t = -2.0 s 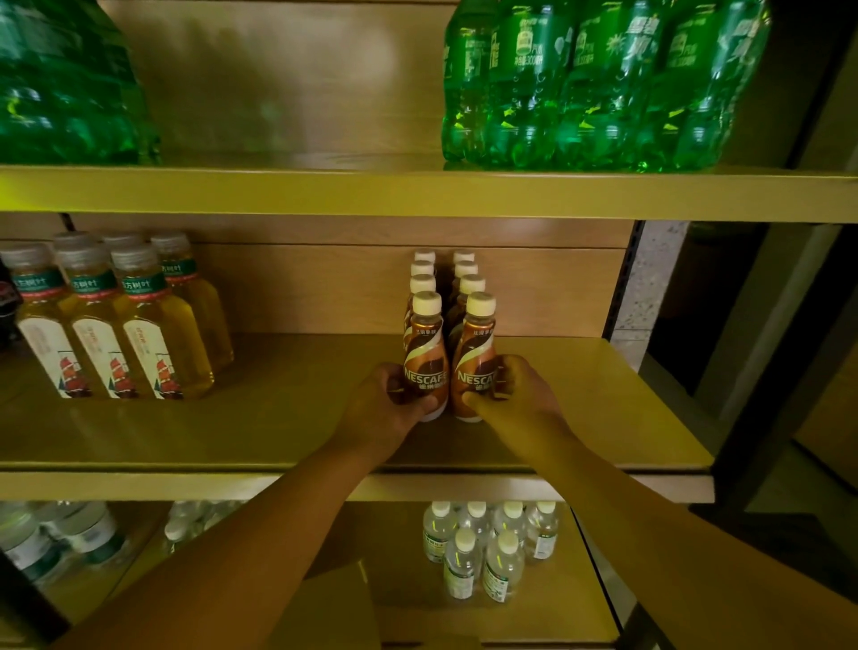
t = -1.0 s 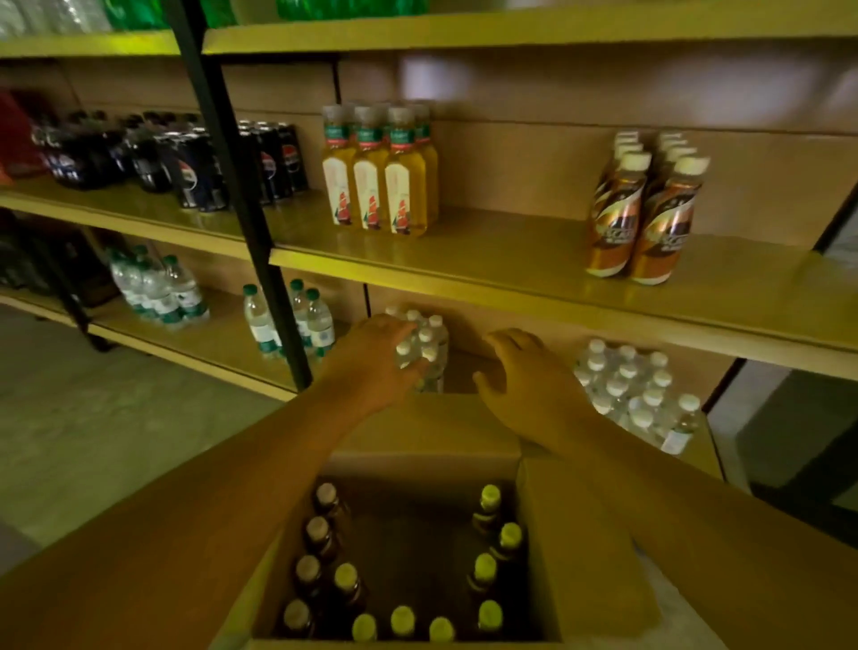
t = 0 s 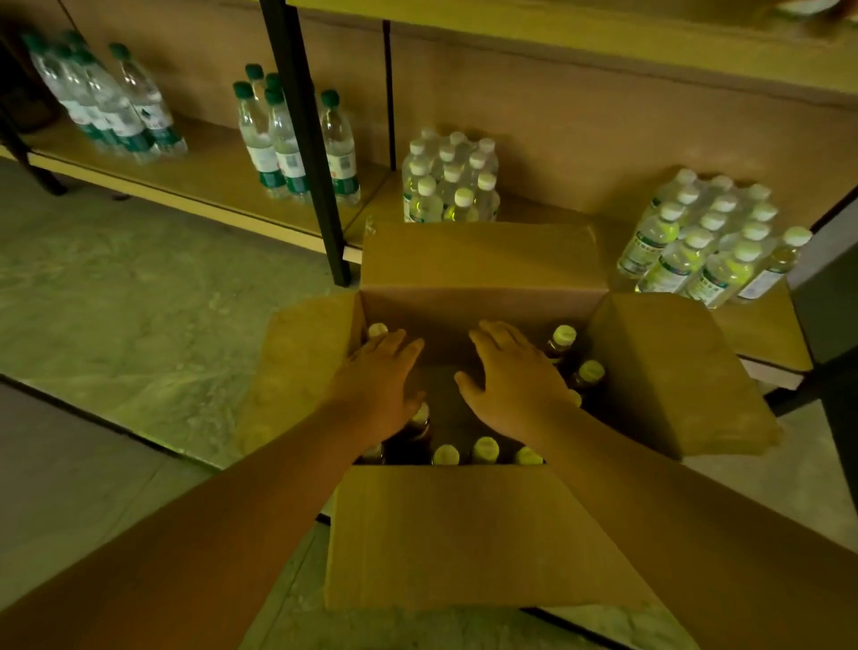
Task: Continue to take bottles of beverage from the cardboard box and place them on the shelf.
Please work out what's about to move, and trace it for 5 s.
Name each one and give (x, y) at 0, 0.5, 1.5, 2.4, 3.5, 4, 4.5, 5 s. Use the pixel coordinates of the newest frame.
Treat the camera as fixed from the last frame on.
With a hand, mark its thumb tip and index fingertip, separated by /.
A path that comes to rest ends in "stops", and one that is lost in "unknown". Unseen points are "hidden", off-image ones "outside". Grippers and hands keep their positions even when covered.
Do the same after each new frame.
Nescafe coffee bottle: (418, 426) (419, 435) (546, 206) outside outside outside outside outside
Nescafe coffee bottle: (485, 452) (483, 454) (658, 224) outside outside outside outside outside
left hand: (425, 391)/(421, 333) (418, 431)/(424, 398) (571, 172)/(558, 114) outside outside outside outside outside
right hand: (455, 371)/(470, 326) (478, 457)/(466, 423) (659, 197)/(666, 180) outside outside outside outside outside

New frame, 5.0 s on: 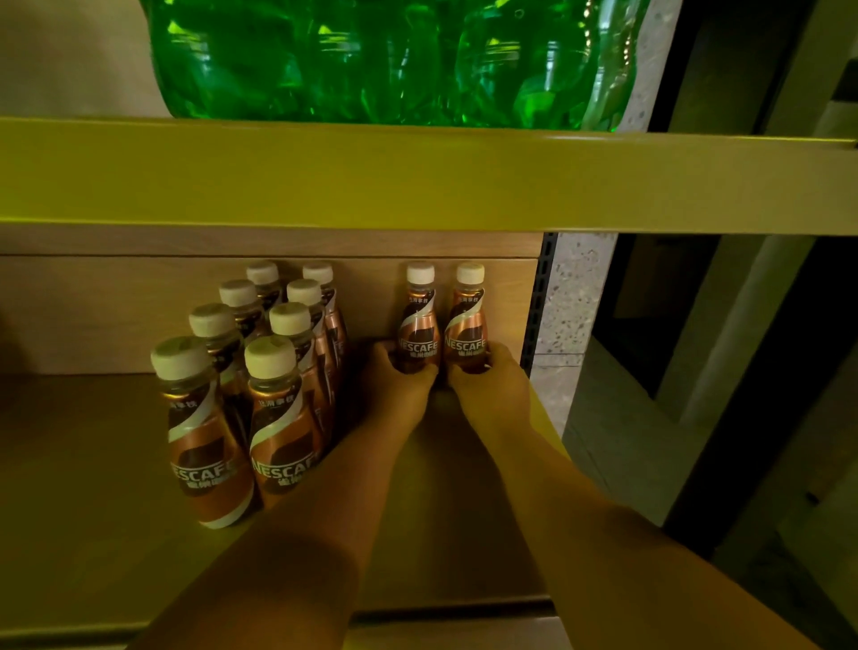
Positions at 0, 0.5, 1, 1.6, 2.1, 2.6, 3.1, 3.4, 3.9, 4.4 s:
left hand: (434, 365)/(401, 344) (434, 392)/(415, 365) (440, 610)/(397, 488) unknown
right hand: (453, 365)/(472, 346) (480, 395)/(493, 385) (469, 584)/(488, 476) unknown

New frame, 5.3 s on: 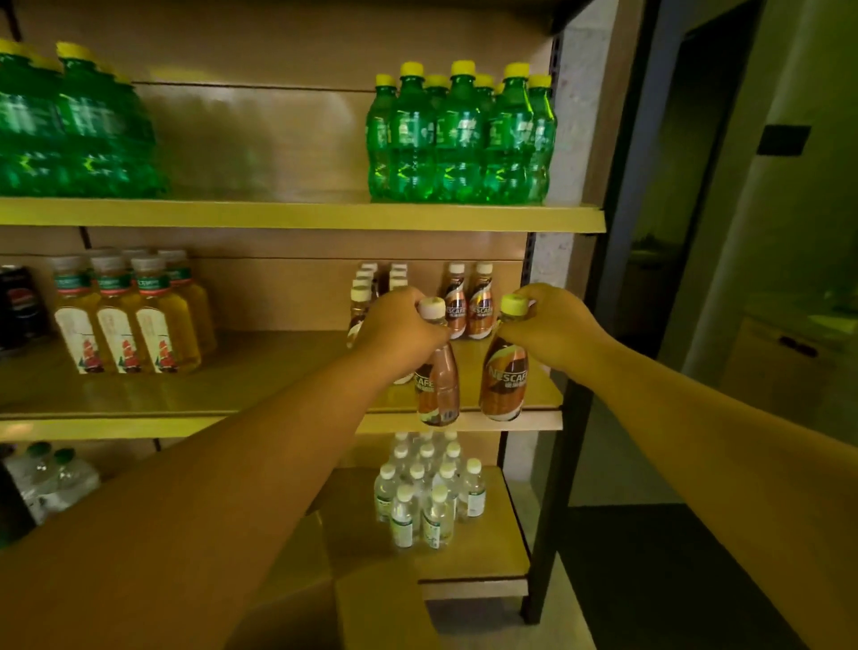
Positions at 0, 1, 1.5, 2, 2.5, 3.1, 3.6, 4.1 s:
Nescafe coffee bottle: (436, 369) (476, 346) (473, 345) (462, 323) (455, 310) stops
Nescafe coffee bottle: (505, 362) (515, 347) (512, 347) (493, 327) (483, 309) stops
left hand: (452, 329)/(437, 310) (491, 330)/(465, 317) (482, 376)/(464, 360) (469, 350)/(453, 342) (463, 337)/(444, 327) (464, 336)/(446, 327) (468, 365)/(446, 341) (195, 498)/(178, 455)
right hand: (495, 323)/(501, 314) (503, 335)/(514, 331) (501, 374)/(514, 359) (483, 354)/(495, 336) (479, 334)/(485, 330) (486, 339)/(488, 340) (472, 364)/(471, 352) (352, 466)/(375, 413)

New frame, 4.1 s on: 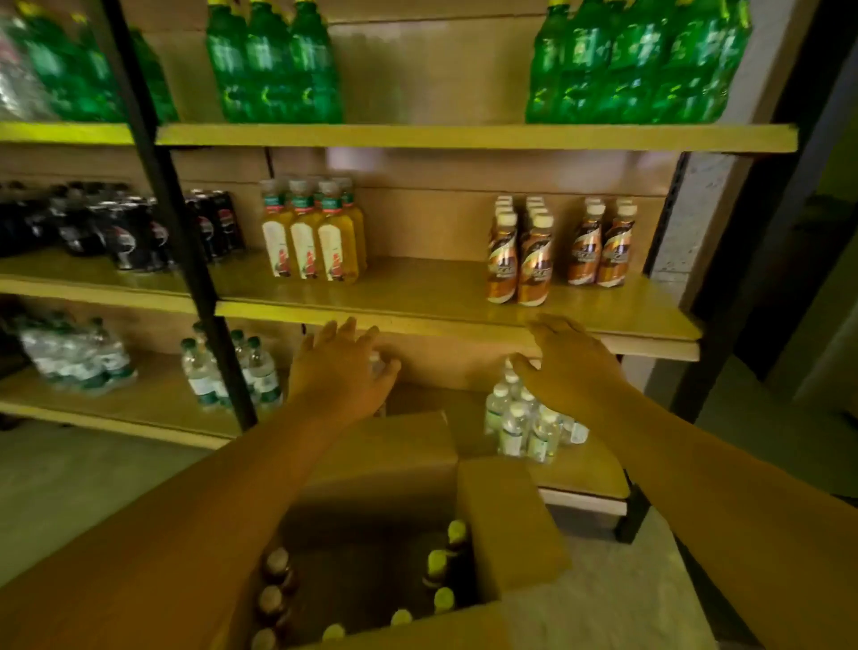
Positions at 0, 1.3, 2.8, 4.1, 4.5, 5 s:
Nescafe coffee bottle: (280, 570) hidden (312, 443) (612, 265) stops
Nescafe coffee bottle: (456, 540) hidden (402, 462) (667, 264) (659, 264) (651, 270)
left hand: (389, 361)/(369, 333) (302, 538)/(288, 502) (337, 420)/(338, 390) (607, 250)/(598, 220) (606, 248)/(602, 217) (604, 288)/(578, 268)
right hand: (505, 356)/(521, 319) (390, 539)/(405, 503) (425, 444)/(423, 426) (650, 251)/(648, 226) (647, 256)/(644, 229) (628, 298)/(637, 278)

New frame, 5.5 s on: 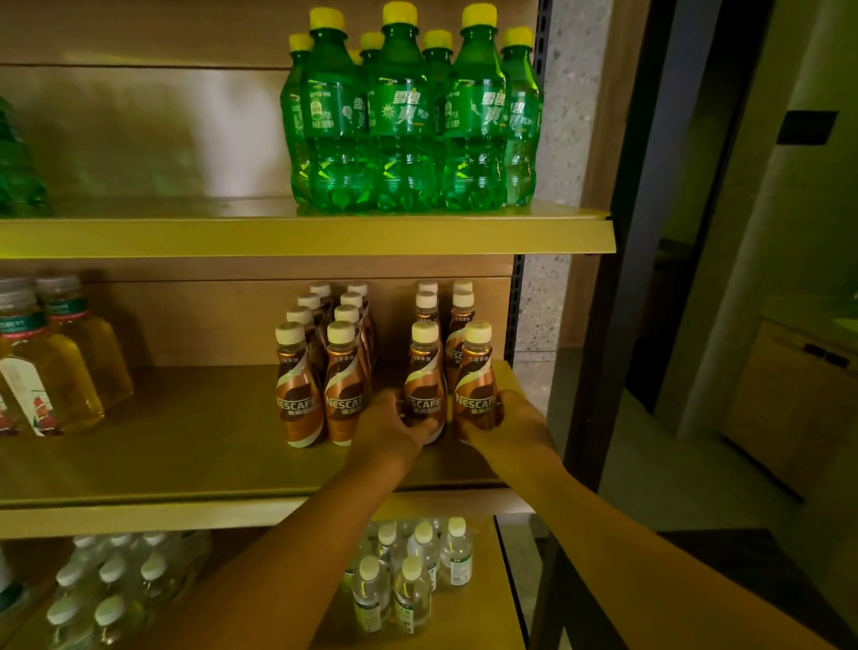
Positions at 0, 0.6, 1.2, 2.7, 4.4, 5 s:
Nescafe coffee bottle: (424, 383) (427, 360) (426, 357) (419, 360) stops
Nescafe coffee bottle: (475, 383) (468, 361) (466, 358) stops
left hand: (440, 414)/(412, 395) (436, 390)/(418, 375) (437, 391)/(412, 368) outside outside outside
right hand: (458, 425)/(479, 396) (454, 399)/(471, 373) (457, 397)/(478, 379) outside outside outside

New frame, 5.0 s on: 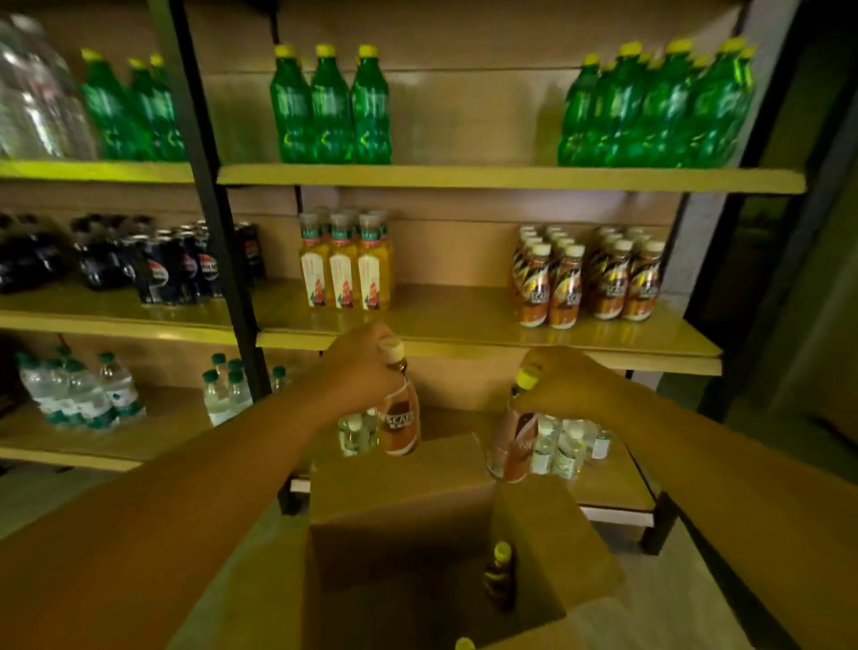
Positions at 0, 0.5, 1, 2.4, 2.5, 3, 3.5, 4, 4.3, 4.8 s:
Nescafe coffee bottle: (397, 401) (481, 286) (480, 274) (463, 279) (461, 278) (456, 264) (458, 254) stops
Nescafe coffee bottle: (516, 428) (556, 288) (522, 281) (501, 280) (499, 279) (491, 265) (486, 256) (486, 255) (485, 254) (479, 248)
left hand: (403, 370)/(399, 340) (479, 264)/(467, 240) (480, 263)/(478, 238) (471, 311)/(458, 296) (469, 308)/(458, 294) (459, 294)/(450, 283) (462, 279)/(451, 268) (464, 278)/(453, 264) (460, 275)/(447, 268) (437, 295)/(425, 271)
right hand: (514, 403)/(526, 391) (547, 273)/(548, 258) (520, 265)/(522, 263) (493, 309)/(510, 298) (492, 306)/(509, 295) (488, 290)/(504, 284) (482, 281)/(496, 275) (480, 277)/(495, 274) (477, 281)/(494, 279) (455, 298)/(464, 279)

